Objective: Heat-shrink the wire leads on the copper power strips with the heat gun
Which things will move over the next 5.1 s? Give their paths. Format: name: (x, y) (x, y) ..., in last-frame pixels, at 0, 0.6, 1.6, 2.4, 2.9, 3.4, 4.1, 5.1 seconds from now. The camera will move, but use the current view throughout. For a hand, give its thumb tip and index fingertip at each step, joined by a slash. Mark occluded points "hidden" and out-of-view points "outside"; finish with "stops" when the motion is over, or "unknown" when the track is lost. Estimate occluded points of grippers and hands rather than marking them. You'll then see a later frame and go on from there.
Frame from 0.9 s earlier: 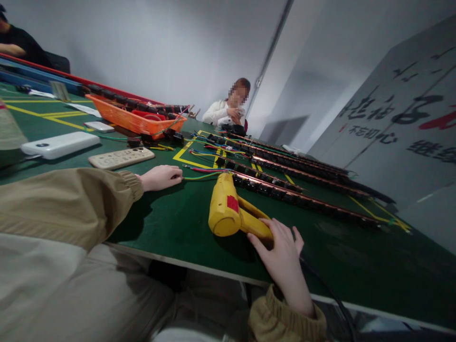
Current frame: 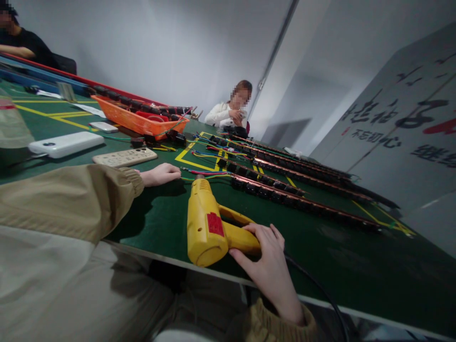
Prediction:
yellow heat gun: (215, 227) (205, 223) (222, 220) (240, 219) (240, 213) (241, 214) (233, 213) (206, 204)
bundle of colored wire leads: (208, 175) (206, 175) (207, 173) (202, 172) (199, 172) (199, 172) (205, 175) (215, 173)
left hand: (182, 176)/(172, 180) (183, 173)/(177, 178) (183, 170)/(176, 177) (202, 197)/(201, 196) unknown
right hand: (232, 249)/(244, 233) (218, 242)/(233, 227) (233, 238)/(246, 225) (248, 232)/(261, 226) (253, 205)/(250, 205) (249, 201)/(243, 199) (229, 180)/(228, 199) (209, 177)/(210, 187)

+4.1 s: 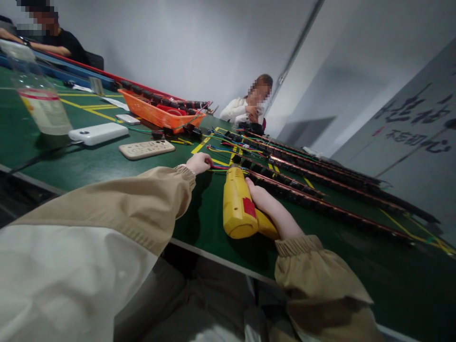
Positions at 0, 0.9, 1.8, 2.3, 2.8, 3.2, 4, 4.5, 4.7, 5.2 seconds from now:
yellow heat gun: (247, 209) (220, 198) (244, 202) (242, 210) (247, 208) (245, 207) (229, 202) (249, 208) (252, 210) (249, 208)
bundle of colored wire leads: (219, 169) (230, 168) (219, 165) (221, 168) (220, 168) (221, 166) (229, 166) (221, 165) stops
left hand: (207, 166)/(211, 165) (212, 156)/(212, 156) (211, 159)/(211, 162) (214, 161)/(212, 167) (213, 159)/(212, 165) (213, 157)/(214, 159) (210, 158)/(214, 160) (210, 158)/(214, 160) (211, 158)/(214, 160) (214, 154)/(214, 152)
right hand: (245, 175)/(241, 195) (224, 171)/(224, 182) (246, 179)/(246, 189) (249, 179)/(244, 194) (248, 195)/(242, 190) (242, 192)/(242, 166) (234, 189)/(227, 162) (252, 196)/(243, 183) (255, 197)/(246, 188) (252, 194)/(244, 190)

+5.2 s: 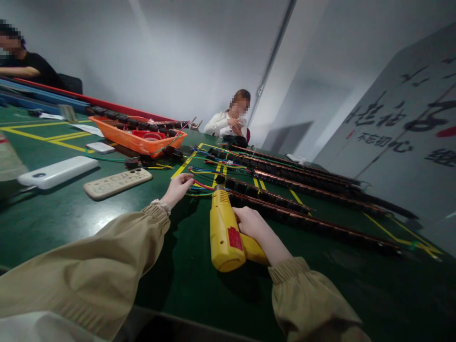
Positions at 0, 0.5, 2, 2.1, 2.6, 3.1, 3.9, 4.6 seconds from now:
yellow heat gun: (234, 237) (204, 231) (212, 236) (214, 236) (234, 241) (233, 239) (225, 236) (200, 235)
right hand: (236, 221)/(228, 216) (213, 216)/(209, 213) (218, 222)/(211, 199) (220, 222)/(213, 199) (238, 225)/(234, 201) (237, 226)/(232, 202) (232, 224)/(226, 199) (211, 222)/(204, 196)

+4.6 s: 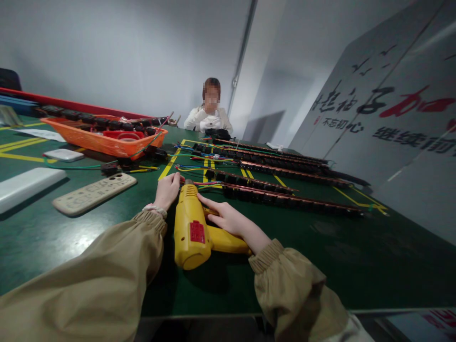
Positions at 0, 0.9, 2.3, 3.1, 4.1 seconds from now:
yellow heat gun: (199, 232) (205, 233) (208, 232) (211, 235) (212, 233)
left hand: (179, 173)/(184, 181) (179, 176)/(184, 181) (182, 180)/(182, 182) (187, 187)/(183, 186) (186, 186)/(177, 187)
right hand: (208, 217)/(197, 193) (213, 216)/(203, 196) (217, 217)/(206, 196) (219, 219)/(208, 198) (220, 219)/(209, 197)

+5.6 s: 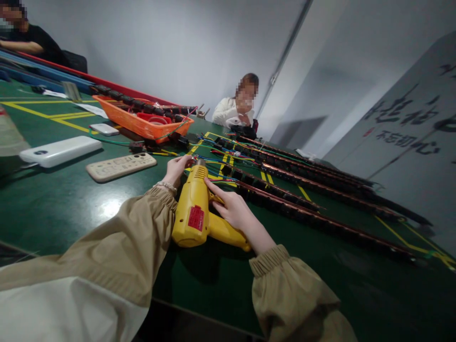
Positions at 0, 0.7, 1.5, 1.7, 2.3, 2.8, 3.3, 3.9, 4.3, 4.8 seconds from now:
yellow heat gun: (198, 218) (197, 216) (227, 220) (235, 223) (237, 225) (236, 225) (232, 222) (218, 216) (207, 214) (203, 212)
bundle of colored wire leads: (217, 179) (219, 179) (204, 173) (205, 173) (206, 174) (206, 174) (206, 173) (202, 172) (218, 178) (218, 179)
left hand: (192, 156)/(193, 159) (194, 156)/(195, 161) (195, 157)/(194, 159) (195, 157)/(195, 159) (195, 156)/(195, 158) (193, 156)/(194, 160) (192, 158)/(192, 161) (192, 158)/(193, 162) (191, 160)/(193, 164) (192, 164)/(194, 168)
right hand: (213, 202)/(206, 177) (212, 203)/(205, 179) (235, 209)/(231, 187) (242, 211)/(239, 189) (242, 213)/(237, 202) (245, 217)/(242, 210) (240, 214)/(236, 213) (227, 209)/(226, 209) (216, 207)/(217, 207) (213, 207)/(215, 209)

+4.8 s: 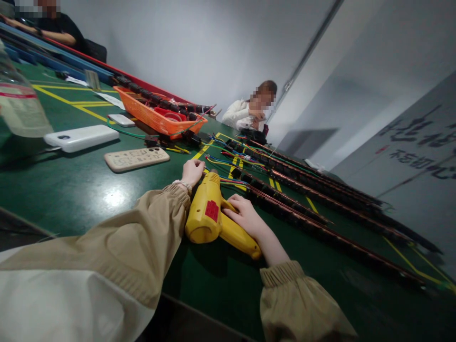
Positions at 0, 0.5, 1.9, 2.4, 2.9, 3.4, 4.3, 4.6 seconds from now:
yellow heat gun: (212, 214) (208, 211) (206, 212) (207, 212) (220, 216) (246, 229) (225, 216) (211, 212)
bundle of colored wire leads: (228, 181) (225, 181) (224, 181) (225, 183) (229, 183) (217, 178) (214, 176) (228, 181)
right hand: (223, 210)/(224, 212) (220, 207)/(220, 208) (217, 207)/(219, 208) (219, 207)/(224, 209) (229, 210)/(234, 214) (253, 220)/(254, 222) (234, 211)/(241, 216) (222, 207)/(229, 211)

